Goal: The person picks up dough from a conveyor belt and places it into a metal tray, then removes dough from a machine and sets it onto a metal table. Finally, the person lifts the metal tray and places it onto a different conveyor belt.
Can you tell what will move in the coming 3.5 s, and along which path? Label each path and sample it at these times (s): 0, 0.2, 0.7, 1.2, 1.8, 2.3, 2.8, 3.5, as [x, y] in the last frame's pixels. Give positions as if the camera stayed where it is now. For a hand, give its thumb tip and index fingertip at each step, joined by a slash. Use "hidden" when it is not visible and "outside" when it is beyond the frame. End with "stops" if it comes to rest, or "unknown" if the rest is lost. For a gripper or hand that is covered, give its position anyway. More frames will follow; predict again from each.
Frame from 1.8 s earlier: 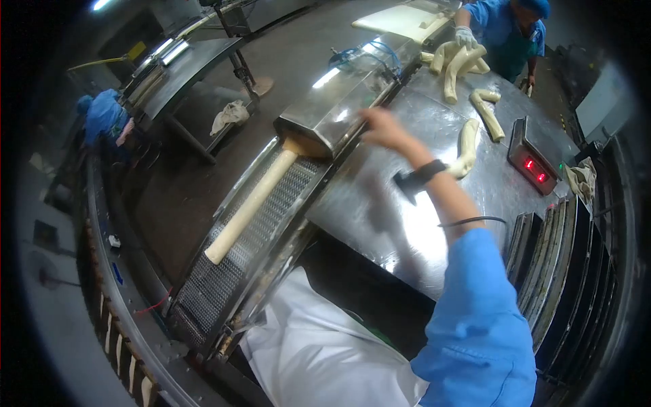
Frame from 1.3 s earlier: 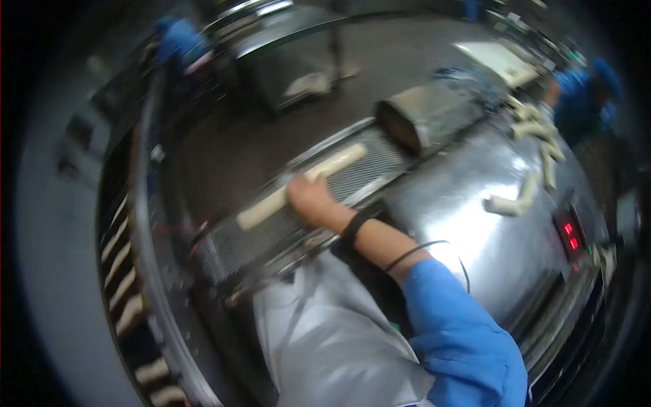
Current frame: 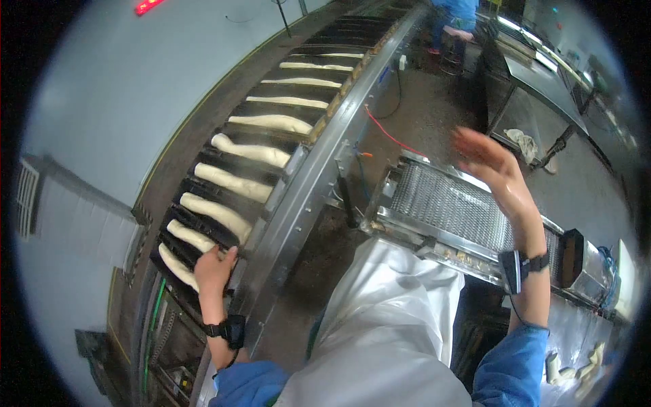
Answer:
dough log: [557, 373] [557, 373] [557, 373] [564, 355] [550, 332] [545, 376] [553, 342] [487, 241]
left hand: [233, 248]/[214, 244] [227, 217]/[214, 204] [331, 178]/[325, 161] [393, 231]/[382, 207] [412, 235]/[417, 218] [392, 236]/[390, 221] [393, 233]/[399, 217] [288, 206]/[283, 189]
right hand: [474, 171]/[467, 136] [528, 242]/[533, 230] [547, 371]/[548, 386] [555, 356]/[569, 354] [551, 331]/[560, 320] [548, 387]/[547, 393] [539, 350]/[556, 346] [520, 309]/[491, 267]

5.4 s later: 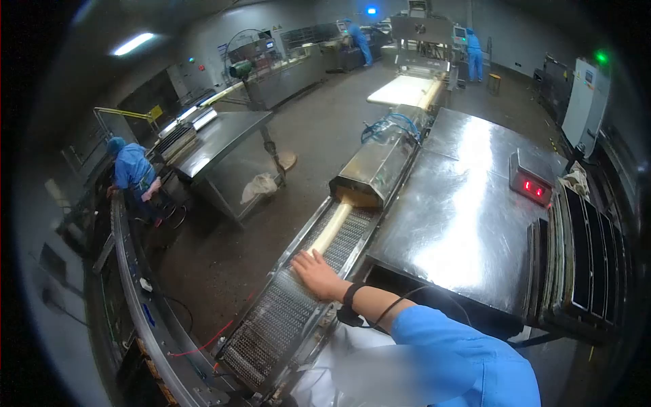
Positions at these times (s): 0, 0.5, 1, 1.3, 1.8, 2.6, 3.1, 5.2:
dough log: hidden hidden [298, 282] [244, 313] outside stops
dough log: hidden hidden hidden [341, 216] [341, 216] [325, 245] [140, 386] hidden

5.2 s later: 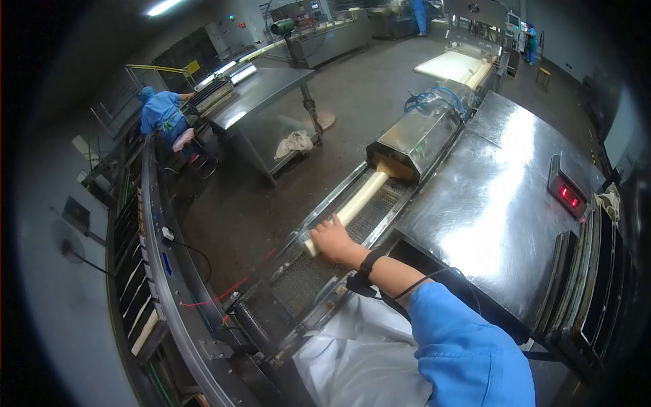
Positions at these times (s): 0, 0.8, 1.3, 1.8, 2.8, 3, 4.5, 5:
dough log: hidden [382, 178] [382, 178] [374, 207] outside outside hidden hidden

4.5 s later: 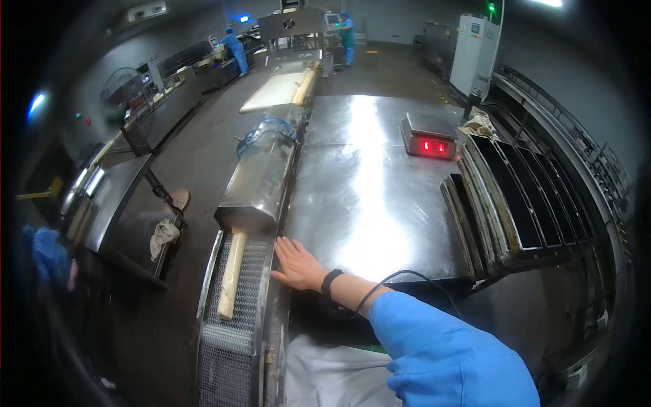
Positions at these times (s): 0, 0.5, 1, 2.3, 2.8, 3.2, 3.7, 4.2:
dough log: [232, 275] hidden hidden [351, 221] [347, 201] [372, 111] [375, 127] [375, 127]
dough log: hidden hidden hidden [229, 283] [229, 283] [229, 283] [224, 318] [218, 386]

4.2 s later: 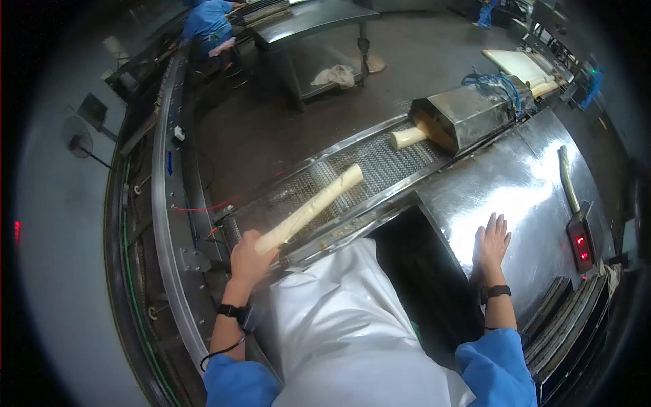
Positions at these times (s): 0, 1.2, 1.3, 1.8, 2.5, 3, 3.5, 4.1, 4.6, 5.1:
dough log: [308, 211] [505, 217] [514, 226] [518, 243] [492, 229] [477, 223] [487, 216] [503, 227] [512, 208] [499, 205]
dough log: [409, 136] [409, 136] [409, 136] [377, 176] [329, 221] [262, 253] [225, 282] [460, 212] [498, 210] [482, 203]
dough log: hidden hidden hidden hidden [395, 145] [395, 145] [395, 145] [395, 145] [323, 179] [304, 216]
left hand: [274, 251]/[261, 239] [339, 254]/[341, 235] [332, 243]/[334, 219] [316, 204]/[311, 184] [276, 258]/[261, 242] [263, 267]/[250, 257] [256, 286]/[258, 284] [390, 238]/[411, 208] [287, 216]/[278, 196] [278, 253]/[267, 238]
right hand: [482, 229]/[496, 215] [495, 236]/[512, 217] [508, 247]/[523, 235] [505, 259]/[518, 256] [485, 270]/[498, 267] [471, 242]/[464, 243] [484, 249]/[494, 243] [461, 242]/[472, 227] [488, 262]/[509, 238] [473, 251]/[491, 226]

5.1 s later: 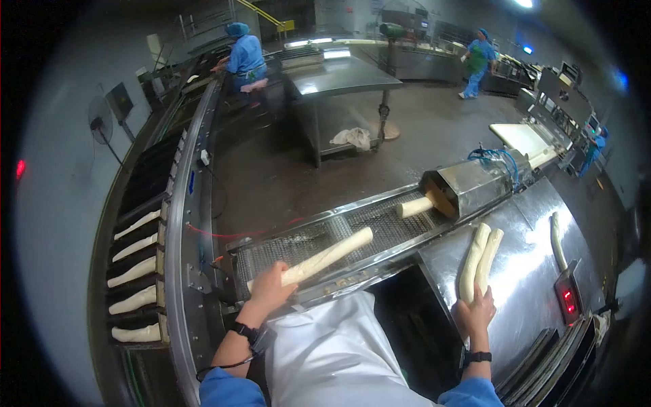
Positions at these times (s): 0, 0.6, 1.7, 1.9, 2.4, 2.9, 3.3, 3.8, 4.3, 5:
dough log: [486, 265] [482, 269] [478, 266] [479, 264] [475, 264] [474, 265] [471, 266] [413, 265] [130, 234] [131, 291]
dough log: [472, 264] [468, 268] [463, 265] [464, 263] [460, 263] [458, 263] [456, 266] [403, 265] [119, 276] [136, 316]
dough log: [317, 263] [286, 281] [133, 373] stops
dough log: [415, 207] [415, 207] [341, 232] [339, 232] [326, 263] [128, 295] [136, 345] stops
dough log: hidden hidden hidden hidden [416, 203] [416, 203] [416, 203] [416, 203] [416, 203] [256, 236]
black slotted metal tray: [153, 173] [153, 173] [153, 173] [153, 173] [153, 173] [153, 173] [136, 306] [143, 320] stops
left hand: [295, 287]/[287, 273] [274, 306]/[279, 303] [302, 251]/[293, 233] [318, 255]/[314, 239] [292, 291]/[285, 281] [141, 302]/[126, 294] [142, 350]/[140, 356] [156, 365]/[156, 372] [154, 353]/[155, 357] [157, 358]/[156, 363]
right hand: [462, 304]/[479, 283] [458, 304]/[478, 287] [452, 299]/[472, 283] [452, 299]/[472, 281] [449, 294]/[467, 275] [450, 293]/[467, 274] [450, 291]/[467, 276] [436, 239]/[430, 230] [130, 241]/[127, 214] [235, 229]/[238, 217]

